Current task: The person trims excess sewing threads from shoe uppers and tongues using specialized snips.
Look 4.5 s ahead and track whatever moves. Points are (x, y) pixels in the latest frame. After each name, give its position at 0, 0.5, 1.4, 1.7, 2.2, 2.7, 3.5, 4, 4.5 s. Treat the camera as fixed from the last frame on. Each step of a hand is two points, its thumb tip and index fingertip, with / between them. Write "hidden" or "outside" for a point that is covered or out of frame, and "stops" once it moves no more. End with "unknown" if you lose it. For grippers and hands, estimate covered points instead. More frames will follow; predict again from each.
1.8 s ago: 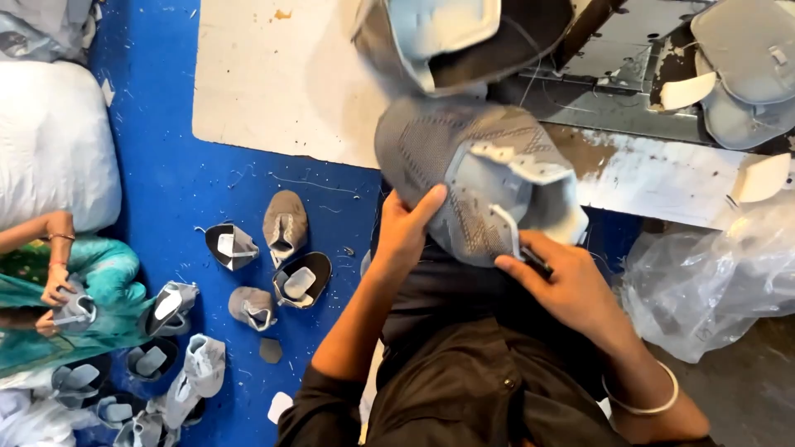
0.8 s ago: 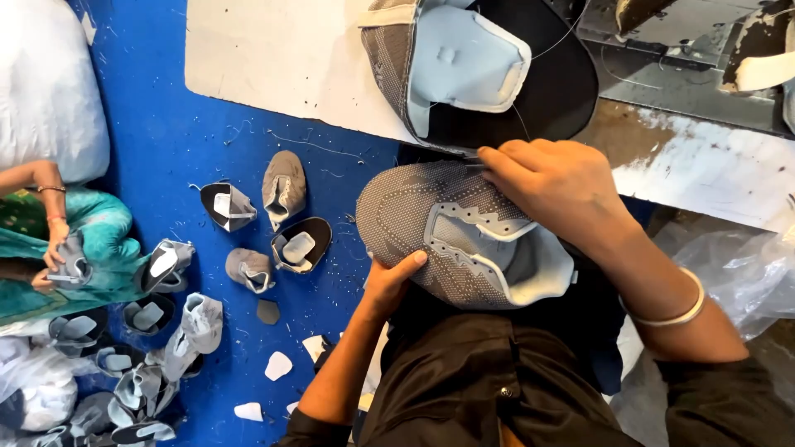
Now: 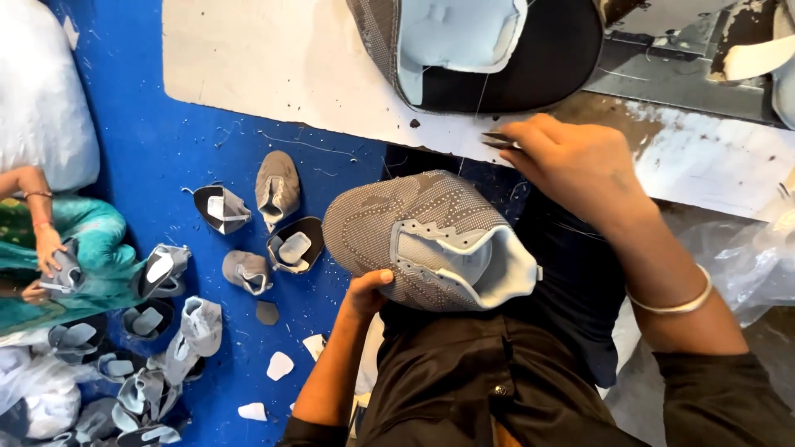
metal thread snips with black handle: (502, 142) (561, 111) (636, 81) (639, 83) (635, 81) (539, 74) (536, 61) (530, 65) (569, 23)
grey knit shoe upper: (430, 241) (401, 226) (486, 30) (498, 34) (506, 27) (502, 30) (502, 24) (496, 31) (495, 29)
left hand: (385, 275)/(404, 255) (392, 278)/(396, 252) (469, 63)/(438, 4) (482, 105)/(464, 68) (500, 70)/(527, 39) (476, 55)/(486, 45) (489, 41)/(482, 14) (463, 51)/(471, 38) (434, 37)/(404, 31)
right hand: (505, 152)/(513, 132) (526, 141)/(539, 117) (623, 92)/(601, 94) (620, 93)/(604, 88) (624, 95)/(597, 90) (520, 81)/(544, 51) (518, 74)/(546, 51) (508, 75)/(537, 50) (566, 36)/(559, 37)

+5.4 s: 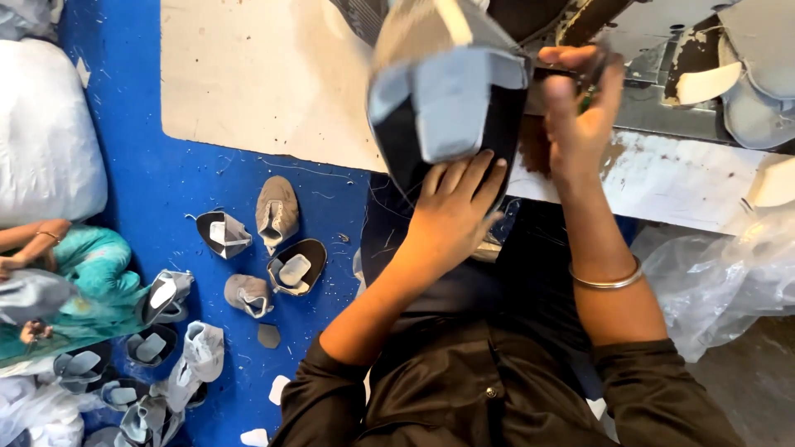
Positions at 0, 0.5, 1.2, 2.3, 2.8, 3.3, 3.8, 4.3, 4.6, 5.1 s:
metal thread snips with black handle: (588, 84) (548, 109) (495, 141) (461, 152) (463, 154) (472, 184) (490, 128) (484, 123) (471, 121) (475, 118)
grey knit shoe upper: (447, 106) (454, 112) (451, 108) (453, 109) (452, 108) (456, 119) stops
left hand: (499, 216)/(502, 163) (448, 152)/(439, 121) (449, 142)/(445, 139) (435, 155)/(429, 154) (430, 155)/(426, 156) (478, 121)/(485, 99) (449, 107)/(449, 103) (429, 108)/(433, 98) (432, 104)/(432, 102) (422, 124)/(421, 128)
right hand: (579, 80)/(572, 67) (737, 438)/(738, 429) (492, 150)/(487, 124) (450, 163)/(469, 146) (454, 165)/(472, 149) (468, 198)/(479, 170) (477, 140)/(504, 120) (468, 128)/(493, 110) (454, 139)/(475, 101) (457, 123)/(481, 99)

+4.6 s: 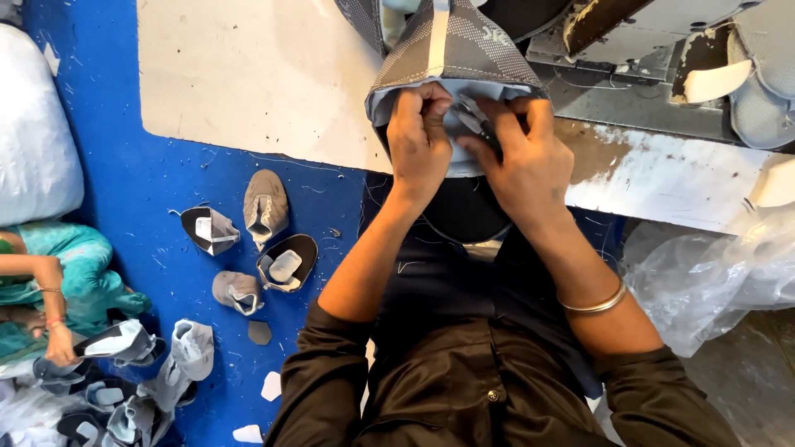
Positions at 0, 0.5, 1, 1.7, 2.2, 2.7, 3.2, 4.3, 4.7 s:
metal thread snips with black handle: (479, 122) (483, 118) (511, 122) (517, 116) (585, 157) (561, 121) (548, 125) (579, 93) (600, 89)
grey knit shoe upper: (456, 118) (458, 120) (459, 125) (454, 125) (453, 121) (449, 123) (445, 125) (442, 129) (472, 90)
left hand: (437, 101)/(438, 100) (428, 123)/(426, 127) (464, 128)/(451, 107) (501, 202)/(487, 181) (460, 146)/(451, 147) (462, 149)/(452, 153) (453, 148)/(443, 155) (477, 234)/(470, 178) (424, 175)/(436, 182)
right hand: (461, 139)/(484, 101) (465, 123)/(490, 99) (485, 125)/(510, 101) (498, 119)/(517, 97) (561, 138)/(574, 138) (521, 107)/(536, 78) (530, 129)/(544, 108) (592, 103)/(575, 86) (612, 96)/(592, 83)

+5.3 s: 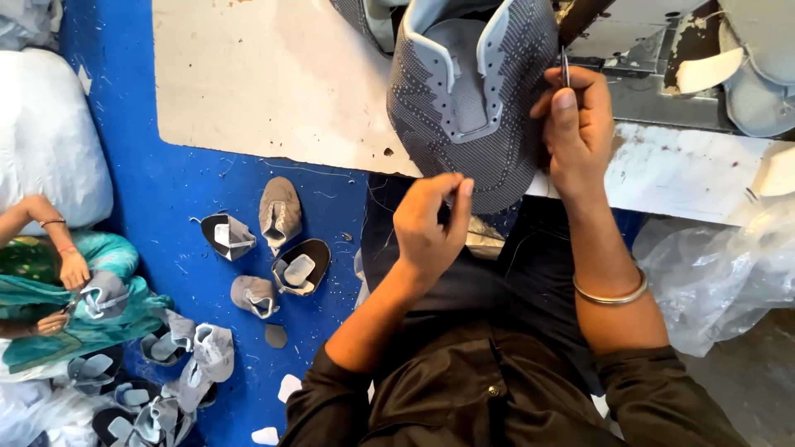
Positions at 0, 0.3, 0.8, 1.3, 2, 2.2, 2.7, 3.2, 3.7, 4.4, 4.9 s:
metal thread snips with black handle: (565, 77) (559, 83) (546, 134) (530, 115) (540, 108) (539, 107) (529, 130) (500, 146) (571, 121) stops
grey knit shoe upper: (472, 97) (473, 96) (466, 108) (464, 133) (473, 117) (471, 118) (472, 116) (472, 115) (469, 122) (472, 130) (367, 200)
left hand: (470, 184)/(460, 188) (455, 131)/(404, 98) (428, 114)/(418, 74) (430, 146)/(433, 109) (497, 151)/(467, 123) (483, 138)/(466, 120) (455, 133)/(450, 126) (464, 155)/(461, 143) (430, 159)/(400, 132) (467, 134)/(459, 90) (342, 210)/(307, 182)
right hand: (565, 96)/(556, 77) (552, 97)/(552, 83) (517, 132)/(541, 114) (503, 112)/(508, 87) (497, 104)/(506, 89) (498, 105)/(507, 84) (520, 143)/(520, 102) (481, 152)/(503, 131) (558, 131)/(568, 94) (508, 132)/(540, 95) (526, 113)/(539, 99)

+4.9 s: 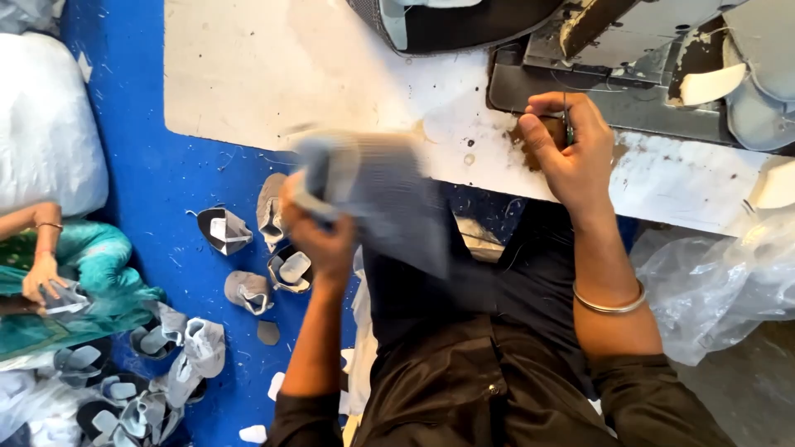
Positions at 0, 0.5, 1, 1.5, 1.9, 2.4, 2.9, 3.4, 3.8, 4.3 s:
metal thread snips with black handle: (568, 123) (555, 125) (554, 125) (559, 125) (537, 143) (516, 161) (444, 169) (448, 172) (447, 164) (565, 135)
grey knit shoe upper: (366, 199) (267, 213) stops
grey knit shoe upper: (450, 22) (450, 22) (428, 7) (428, 102) (414, 263) (407, 229) (408, 231) (416, 240) (416, 238) (397, 109)
left hand: (341, 209)/(307, 180) (343, 186)/(318, 173) (483, 20)/outside (395, 179)/(415, 130) (390, 297)/(396, 283) (366, 250)/(372, 232) (376, 256)/(381, 236) (389, 269)/(395, 255) (388, 265)/(394, 252) (362, 189)/(372, 157)
right hand: (526, 115)/(538, 102) (518, 117)/(528, 109) (522, 112)/(524, 108) (533, 108)/(525, 107) (544, 128)/(553, 99) (521, 170)/(546, 184) (447, 172)/(459, 169) (451, 173)/(468, 171) (449, 166)/(465, 158) (587, 110)/(578, 105)

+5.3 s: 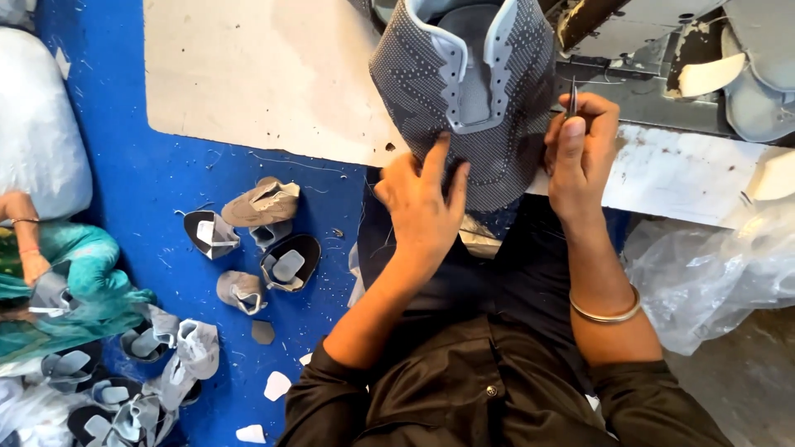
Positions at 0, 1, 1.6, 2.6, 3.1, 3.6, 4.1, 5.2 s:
metal thread snips with black handle: (573, 106) (525, 134) (515, 125) (493, 133) (488, 131) (504, 116) (557, 124) (536, 116)
left hand: (467, 170)/(442, 135) (466, 121)/(474, 112) (444, 123)/(434, 112) (458, 138)/(448, 128) (454, 133)/(452, 124) (451, 148)/(432, 134) (470, 183)/(441, 155) (462, 144)/(454, 131)
right hand: (576, 124)/(570, 103) (506, 140)/(525, 111) (497, 134)/(520, 122) (483, 143)/(501, 124) (477, 143)/(494, 122) (493, 127)/(519, 111) (539, 112)/(532, 120) (524, 129)/(534, 95)

